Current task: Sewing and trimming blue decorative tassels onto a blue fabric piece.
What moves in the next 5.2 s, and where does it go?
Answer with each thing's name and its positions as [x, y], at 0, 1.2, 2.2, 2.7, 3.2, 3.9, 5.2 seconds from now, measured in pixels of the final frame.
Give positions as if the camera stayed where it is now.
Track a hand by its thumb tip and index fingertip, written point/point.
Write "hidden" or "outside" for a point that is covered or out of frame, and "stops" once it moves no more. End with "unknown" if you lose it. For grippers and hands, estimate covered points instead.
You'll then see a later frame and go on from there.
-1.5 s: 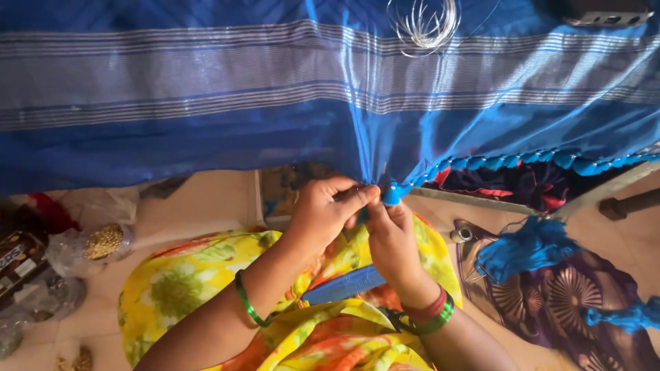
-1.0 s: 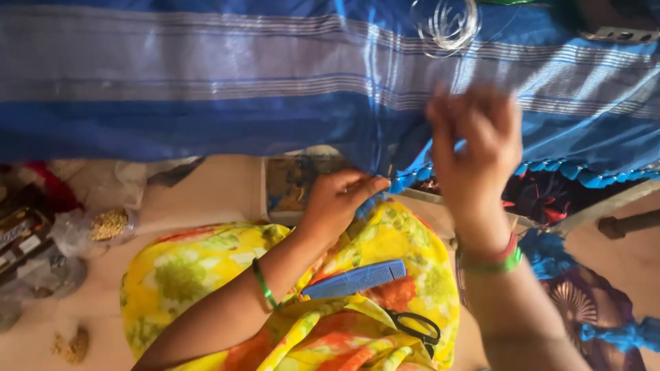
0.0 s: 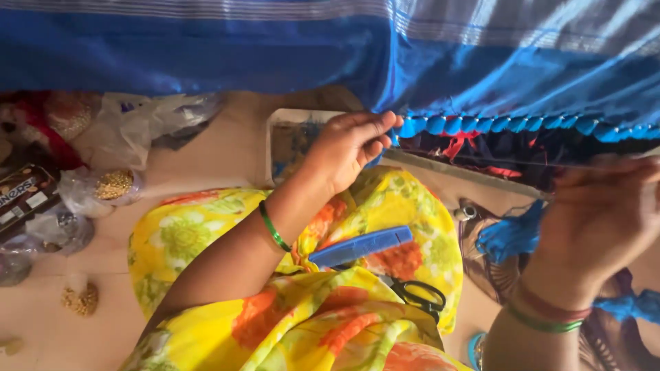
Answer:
blue fabric with silver stripes: [376, 46] [382, 60] [353, 33] [377, 39] [379, 36] [384, 44] [389, 40]
small blue thread bundle: [377, 153] [381, 166] [373, 155] [370, 150] [377, 144] [380, 156] [385, 136]
silver thread strand: [485, 158] [392, 152] [391, 134] [390, 125] [392, 124] [396, 123] [392, 117]
left hand: [385, 119]/[393, 121] [397, 117]/[401, 124] [374, 115]/[379, 104] [380, 126]/[379, 121] stops
right hand: [639, 171]/[635, 182] [400, 166]/[407, 149] [378, 90]/[379, 92] [400, 129]/[400, 112] [378, 107]/[367, 103] [425, 127]/[420, 121] [401, 117]/[397, 118]

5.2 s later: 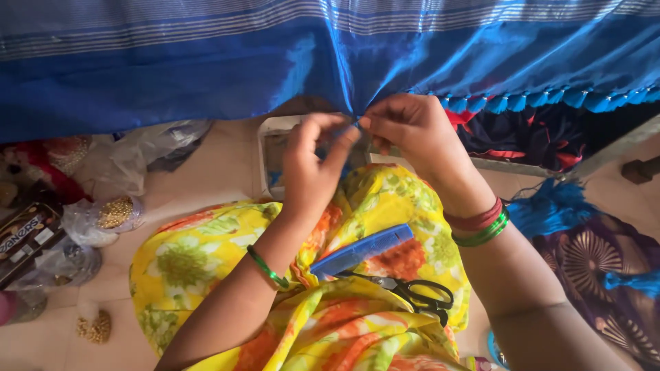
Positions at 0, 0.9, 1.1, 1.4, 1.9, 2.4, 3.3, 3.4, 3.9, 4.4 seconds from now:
blue fabric with silver stripes: [335, 49] [311, 58] stops
small blue thread bundle: [335, 153] hidden hidden hidden hidden [325, 167] stops
left hand: [357, 137]/[344, 130] [355, 127]/[347, 125] [355, 126]/[353, 119] [361, 129]/[355, 122] [351, 127]/[342, 125] [348, 139]/[349, 136] [334, 142]/[344, 119] [336, 137]/[335, 129] [339, 124]/[330, 125] [333, 133]/[346, 98]
right hand: [365, 123]/[363, 124] [363, 118]/[372, 120] [369, 137]/[365, 130] [369, 113]/[366, 115] [361, 124]/[351, 122] [376, 103]/[375, 112] [380, 125]/[381, 122] [379, 125]/[376, 123] [398, 120]/[383, 121] [386, 127]/[373, 125]

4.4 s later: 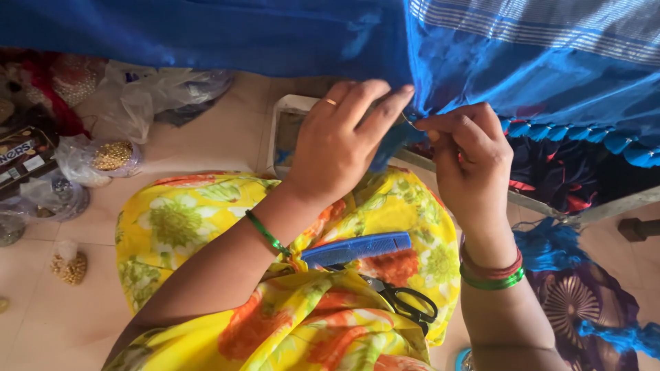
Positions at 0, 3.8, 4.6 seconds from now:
silver thread strand: [407, 121] [407, 137] [396, 120]
left hand: [382, 123]/[406, 90] [396, 141]/[394, 137] [392, 135]/[385, 131]
right hand: [434, 128]/[423, 124] [649, 92]/[637, 85] [409, 135]/[406, 123]

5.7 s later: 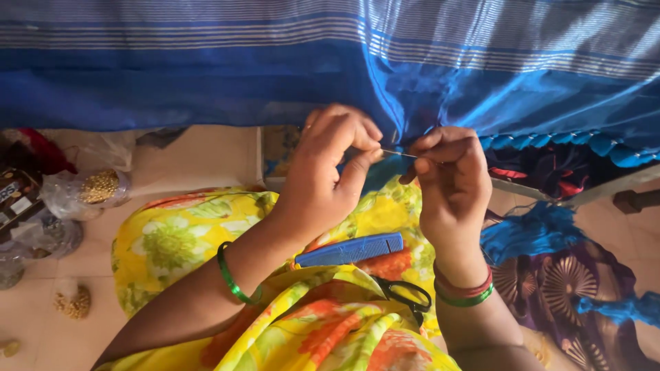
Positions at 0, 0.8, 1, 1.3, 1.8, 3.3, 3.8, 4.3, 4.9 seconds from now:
black-handled scissors: [402, 294] [402, 294] [402, 294] [408, 301] [461, 261] [459, 203] [424, 175] [435, 194] [401, 286]
small blue thread bundle: [385, 170] [385, 170] [385, 170] hidden hidden [360, 180] [357, 181] [343, 182] [360, 187]
silver thread strand: [398, 154] [373, 158] [378, 156] [381, 143] [376, 146] hidden hidden hidden hidden
left hand: [376, 154]/[370, 150] [370, 175]/[367, 175] [367, 167]/[362, 165] [372, 153]/[368, 153] [366, 154]/[362, 151] [364, 162]/[373, 163] [361, 162]/[371, 162] [344, 163]/[351, 161] [344, 162]/[359, 166]
right hand: [413, 158]/[418, 156] [379, 223]/[373, 217] [399, 288]/[393, 278] [432, 329]/[419, 304] [466, 312]/[467, 297] [477, 252]/[490, 217] [442, 239]/[468, 193] [458, 240]/[470, 213] [357, 241]/[355, 210]

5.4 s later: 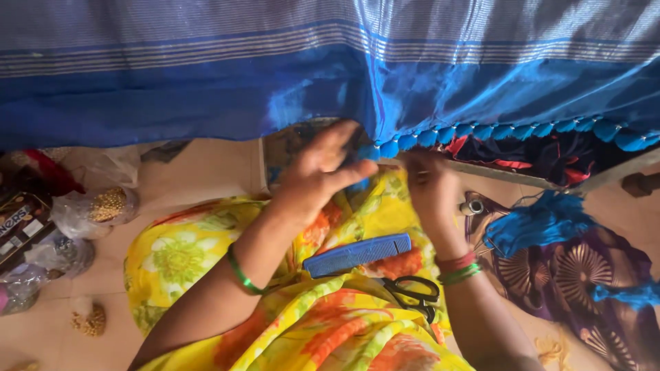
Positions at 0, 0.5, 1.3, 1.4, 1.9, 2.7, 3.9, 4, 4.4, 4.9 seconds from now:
blue fabric with silver stripes: [351, 62] [357, 71] [336, 65] [339, 64] [342, 63] [335, 61] [348, 64] [349, 65] [340, 59] [340, 67]
small blue thread bundle: [361, 173] [356, 172] [347, 170] [354, 177] [364, 174] hidden hidden [378, 173] [363, 157] [359, 169]
thin metal crochet hook: hidden hidden hidden hidden hidden [398, 130] [402, 169] [390, 197] hidden hidden
left hand: [360, 160]/[356, 131] [358, 132]/[372, 121] [346, 140]/[339, 122] [351, 145]/[342, 125] [366, 154]/[347, 106] [370, 143]/[369, 165] [370, 162]/[373, 158] [371, 162]/[374, 157] [362, 157]/[375, 165] [369, 142]/[370, 130]
right hand: [408, 164]/[406, 159] [521, 199]/[526, 200] [372, 158]/[366, 156] [372, 161]/[368, 159] [381, 159]/[379, 157] [411, 129]/[416, 114] [475, 156]/[478, 162] [415, 211]/[419, 196] [400, 132]/[370, 139] [373, 168]/[364, 164]

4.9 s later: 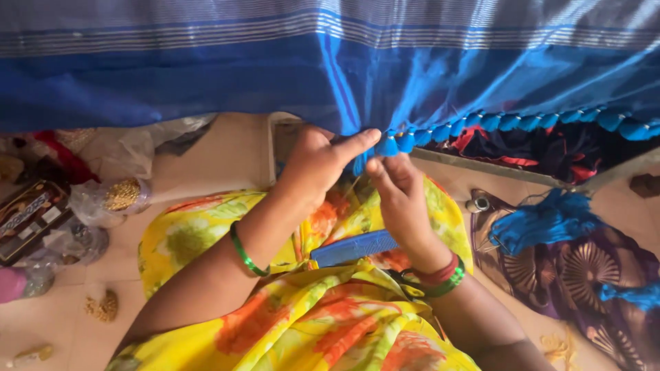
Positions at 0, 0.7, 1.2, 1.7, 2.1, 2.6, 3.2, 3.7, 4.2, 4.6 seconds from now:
blue fabric with silver stripes: [340, 57] [333, 64] [330, 54] [331, 57] [332, 54] [330, 51] [341, 50] [343, 54] [335, 59] [321, 60]
blue plastic comb: [355, 248] [376, 186] [374, 182] [391, 158] [385, 189] [387, 170] [359, 263] [346, 256] stops
small blue thread bundle: [360, 162] [349, 151] [343, 153] [343, 164] [346, 156] [349, 150] [363, 156] [352, 172] [341, 171] [327, 165]
left hand: [370, 134]/[372, 121] [360, 127]/[363, 124] [360, 131]/[364, 141] [360, 132]/[360, 144] [359, 128]/[362, 140] [360, 127]/[360, 137] [370, 158]/[374, 163] [361, 152]/[357, 152] [359, 163]/[352, 158] [261, 143]/[269, 145]
right hand: [375, 161]/[366, 157] [432, 192]/[416, 177] [432, 168]/[415, 155] [440, 166]/[426, 149] [437, 169]/[418, 155] [432, 167]/[427, 159] [383, 246]/[378, 214] [372, 151]/[358, 163] [369, 138]/[361, 128] [361, 142]/[351, 152]

